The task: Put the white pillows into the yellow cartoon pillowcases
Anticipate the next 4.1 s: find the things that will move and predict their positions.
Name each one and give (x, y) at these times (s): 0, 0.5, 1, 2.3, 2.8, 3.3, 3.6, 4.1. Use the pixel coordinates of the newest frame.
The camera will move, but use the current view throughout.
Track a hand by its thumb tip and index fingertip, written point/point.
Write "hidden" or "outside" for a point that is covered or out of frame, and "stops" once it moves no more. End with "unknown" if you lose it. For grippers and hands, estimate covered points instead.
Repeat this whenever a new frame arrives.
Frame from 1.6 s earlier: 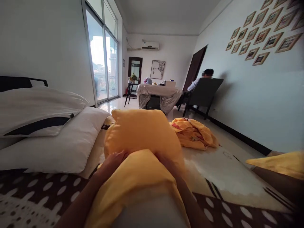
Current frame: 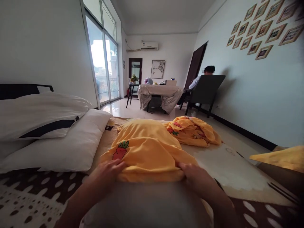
yellow cartoon pillowcase: (147, 149) (149, 143) (150, 138) (147, 134) stops
white pillow: (148, 204) (148, 204) (148, 204) (148, 204) (149, 175) (154, 155) (152, 170) (159, 180)

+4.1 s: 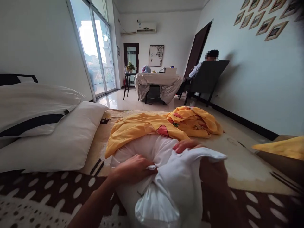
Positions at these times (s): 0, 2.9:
left hand: (157, 170)/(148, 176) (146, 163)/(140, 168)
right hand: (185, 154)/(174, 158) (156, 146)/(151, 144)

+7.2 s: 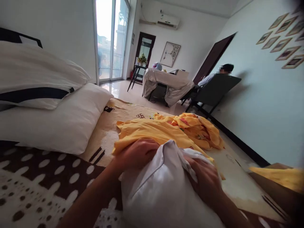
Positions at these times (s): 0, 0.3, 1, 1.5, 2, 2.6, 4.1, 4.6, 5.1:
yellow cartoon pillowcase: (152, 133) (159, 137) (155, 135) (153, 133) (155, 135) (156, 137) (170, 133) (175, 139) (180, 142)
white pillow: (164, 187) (161, 194) (163, 196) (172, 185) (179, 195) (204, 178) (222, 165) (236, 184) outside
left hand: (160, 151)/(161, 157) (156, 159)/(161, 149) (144, 141)/(149, 138) (150, 142)/(151, 141) (158, 152)/(160, 152) (163, 158)/(166, 163) (165, 167)/(171, 168) (159, 161)/(159, 163) (154, 157)/(155, 170)
right hand: (188, 166)/(179, 159) (184, 185)/(176, 189) (158, 169)/(138, 159) (176, 154)/(174, 154) (186, 169)/(180, 164) (159, 168)/(162, 163) (178, 156)/(180, 158) (185, 178)/(191, 171) (177, 198)/(205, 196)

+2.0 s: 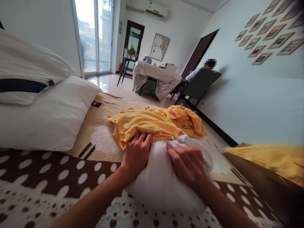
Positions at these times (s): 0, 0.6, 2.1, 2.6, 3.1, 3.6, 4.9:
yellow cartoon pillowcase: (145, 125) (146, 127) (158, 123) (163, 129) (166, 128) (163, 131) (148, 121)
white pillow: (165, 174) (187, 159) (202, 146) (211, 160) (217, 195) (215, 183) (203, 168)
left hand: (148, 141)/(150, 141) (152, 145)/(155, 150) (154, 154)/(159, 154) (149, 149)/(149, 151) (143, 143)/(144, 155) (164, 166)/(164, 178) (154, 150)/(156, 159)
right hand: (172, 153)/(167, 148) (149, 156)/(152, 151) (166, 143)/(167, 145) (172, 161)/(176, 154) (163, 175)/(184, 169) (159, 169)/(157, 160) (153, 167)/(154, 151)

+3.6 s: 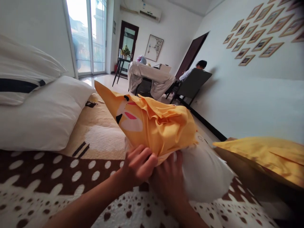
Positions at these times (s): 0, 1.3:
yellow cartoon pillowcase: (152, 125) (137, 117)
white pillow: (197, 170) (187, 157)
left hand: (152, 157)/(152, 167) (143, 142)/(145, 151)
right hand: (150, 162)/(148, 154) (144, 160)/(144, 146)

